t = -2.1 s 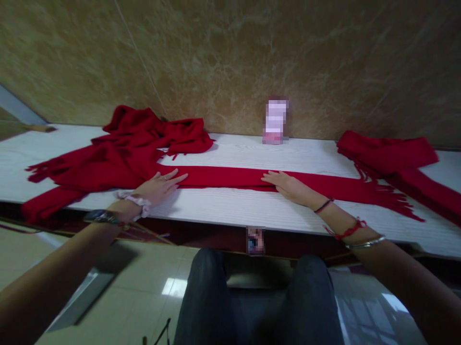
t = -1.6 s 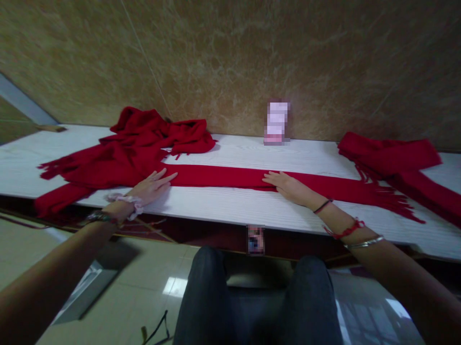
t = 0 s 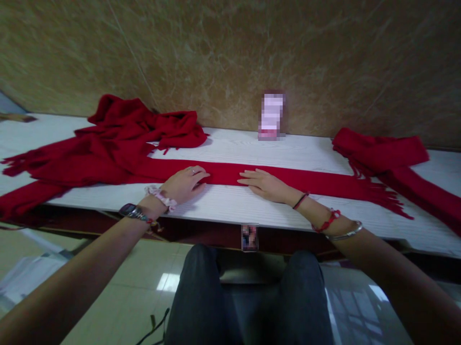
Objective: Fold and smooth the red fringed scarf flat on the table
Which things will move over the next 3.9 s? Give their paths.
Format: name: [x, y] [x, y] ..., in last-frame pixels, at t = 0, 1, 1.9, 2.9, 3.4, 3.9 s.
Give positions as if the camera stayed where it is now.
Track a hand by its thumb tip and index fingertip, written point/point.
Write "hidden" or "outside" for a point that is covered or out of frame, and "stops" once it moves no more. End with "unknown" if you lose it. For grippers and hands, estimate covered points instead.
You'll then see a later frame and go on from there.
left hand: [205, 183]/[209, 176] [178, 176]/[188, 172] [196, 182]/[203, 172] [204, 177]/[201, 164] [197, 174]/[200, 163] [198, 174]/[201, 163]
right hand: [249, 187]/[236, 184] [249, 187]/[237, 183] [249, 187]/[237, 182] [248, 189]/[235, 184] [227, 180]/[223, 168] [332, 176]/[330, 170]

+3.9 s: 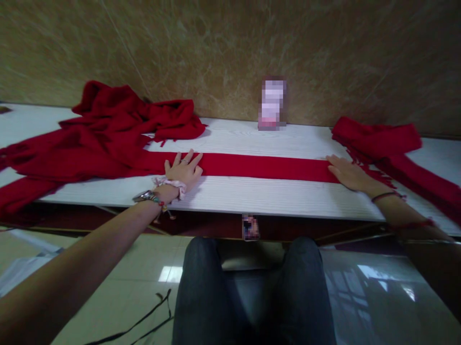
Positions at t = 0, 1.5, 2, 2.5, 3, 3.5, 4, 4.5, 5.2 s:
red fringed scarf: [209, 164] [213, 164] [218, 167] [190, 158] [196, 160] [178, 158] [207, 157] [217, 162] [205, 158]
left hand: [199, 166]/[201, 154] [203, 165]/[207, 155] [252, 159]/[253, 156] unknown
right hand: [332, 165]/[329, 159] [322, 165]/[321, 155] [268, 177]/[262, 177] [283, 171]/[274, 168] [293, 175]/[290, 176] [295, 156]/[284, 145] [349, 152]/[337, 136] [344, 172]/[335, 159] [333, 163]/[319, 154]

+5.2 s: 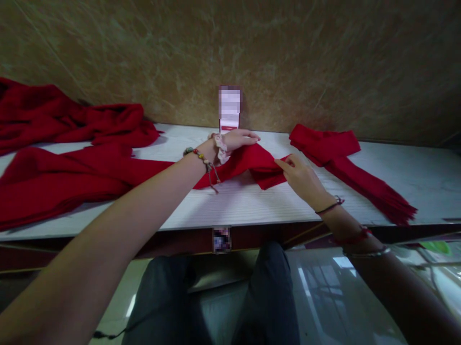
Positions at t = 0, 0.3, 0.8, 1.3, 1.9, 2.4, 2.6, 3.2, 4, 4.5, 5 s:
red fringed scarf: [148, 172] [165, 178] [168, 175] [170, 184] stops
left hand: [257, 142]/[260, 141] [265, 157]/[266, 155] [272, 153]/[273, 148] [270, 164]/[267, 163] [276, 173]/[274, 163] [268, 166]/[263, 152] [273, 189]/[273, 163] [267, 175]/[273, 166] unknown
right hand: [285, 169]/[274, 161] [297, 173]/[288, 167] [298, 174]/[287, 166] [296, 176]/[283, 167] [304, 179]/[287, 169] [299, 174]/[284, 163] [298, 176]/[284, 164] [297, 176]/[282, 165] [300, 189]/[284, 179] [288, 170]/[286, 155] [287, 165]/[280, 152]

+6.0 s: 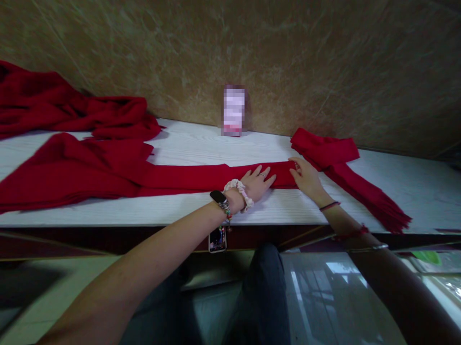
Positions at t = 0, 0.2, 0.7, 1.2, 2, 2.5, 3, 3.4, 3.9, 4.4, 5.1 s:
left hand: [264, 185]/[274, 177] [269, 186]/[275, 178] [272, 183]/[273, 169] [273, 183]/[270, 166] [270, 185]/[276, 175] [262, 181]/[272, 177] [268, 185]/[274, 175] [267, 185]/[272, 183] [265, 187]/[271, 182] [258, 172]/[261, 175] [246, 173]/[256, 172]
right hand: [292, 170]/[286, 161] [293, 169]/[287, 158] [285, 176]/[277, 167] [284, 175]/[276, 165] [289, 184]/[279, 175] [292, 182]/[283, 176] [290, 181]/[285, 173] [289, 188]/[280, 183] [283, 170]/[279, 161] [282, 174]/[278, 166] [270, 180]/[264, 175]

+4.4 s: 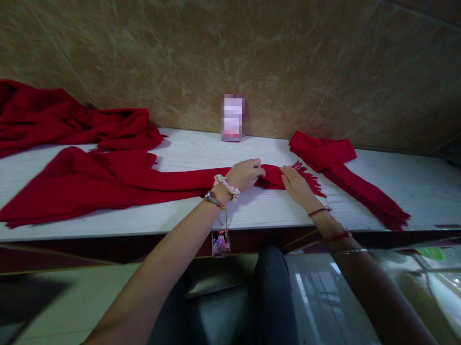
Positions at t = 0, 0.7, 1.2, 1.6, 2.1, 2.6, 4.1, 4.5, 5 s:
left hand: [258, 176]/[261, 178] [246, 177]/[257, 176] [250, 179]/[259, 175] [255, 179]/[255, 179] [257, 181]/[261, 180] [257, 181]/[259, 182] [260, 199]/[275, 195] [263, 205]/[275, 195] [262, 204]/[274, 195]
right hand: [282, 176]/[277, 169] [270, 184]/[264, 178] [279, 179]/[268, 173] [283, 180]/[271, 172] [289, 182]/[283, 183] [291, 181]/[286, 183] [294, 191]/[286, 188] [293, 183]/[285, 181] [288, 174]/[284, 164]

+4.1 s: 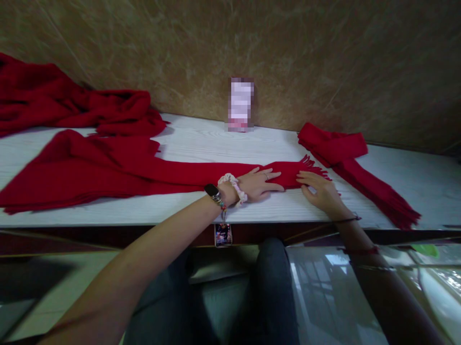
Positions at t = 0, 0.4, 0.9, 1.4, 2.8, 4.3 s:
red fringed scarf: [179, 176] [179, 177] [177, 176] [180, 174] [176, 168] [174, 167]
left hand: [267, 193]/[282, 189] [270, 198]/[282, 189] [269, 198]/[282, 188] [263, 185]/[270, 175] [237, 178]/[242, 176] [240, 167]/[249, 168]
right hand: [303, 185]/[294, 182] [302, 177]/[294, 175] [297, 167]/[292, 157] [291, 168]/[286, 159] [260, 180]/[252, 178] [287, 174]/[273, 170]

